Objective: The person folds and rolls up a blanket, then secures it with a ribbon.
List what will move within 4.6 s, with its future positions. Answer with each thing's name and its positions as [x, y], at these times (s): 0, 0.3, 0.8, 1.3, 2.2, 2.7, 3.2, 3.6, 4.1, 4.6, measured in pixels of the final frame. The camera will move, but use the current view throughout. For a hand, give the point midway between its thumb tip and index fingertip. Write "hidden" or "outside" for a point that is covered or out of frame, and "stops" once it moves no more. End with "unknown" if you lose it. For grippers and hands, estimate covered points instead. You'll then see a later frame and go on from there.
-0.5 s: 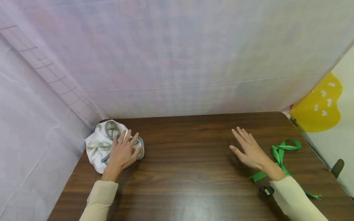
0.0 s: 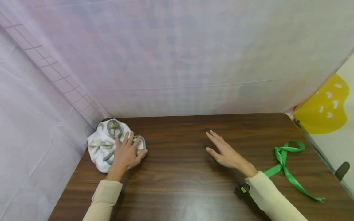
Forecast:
white bear-print blanket: [108, 146] [108, 146] [113, 146] [112, 146] [131, 147] [131, 146] [135, 148] [139, 150] [149, 150] [155, 147]
left hand: [149, 142] [152, 143] [151, 143] [152, 140] [173, 140] [174, 145] [150, 147] [136, 141] [124, 138] [106, 133]
right hand: [210, 140] [198, 141] [185, 144] [177, 146] [173, 143] [171, 142] [170, 147] [175, 145] [189, 140] [211, 134]

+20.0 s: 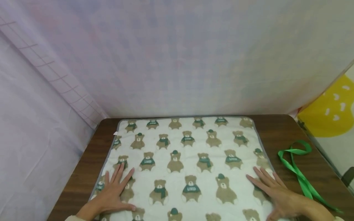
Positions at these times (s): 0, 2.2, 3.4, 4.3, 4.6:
white bear-print blanket: [187, 168] [186, 167] [188, 166] [167, 164] hidden
right hand: [259, 195] [255, 129] [253, 114] [220, 104] unknown

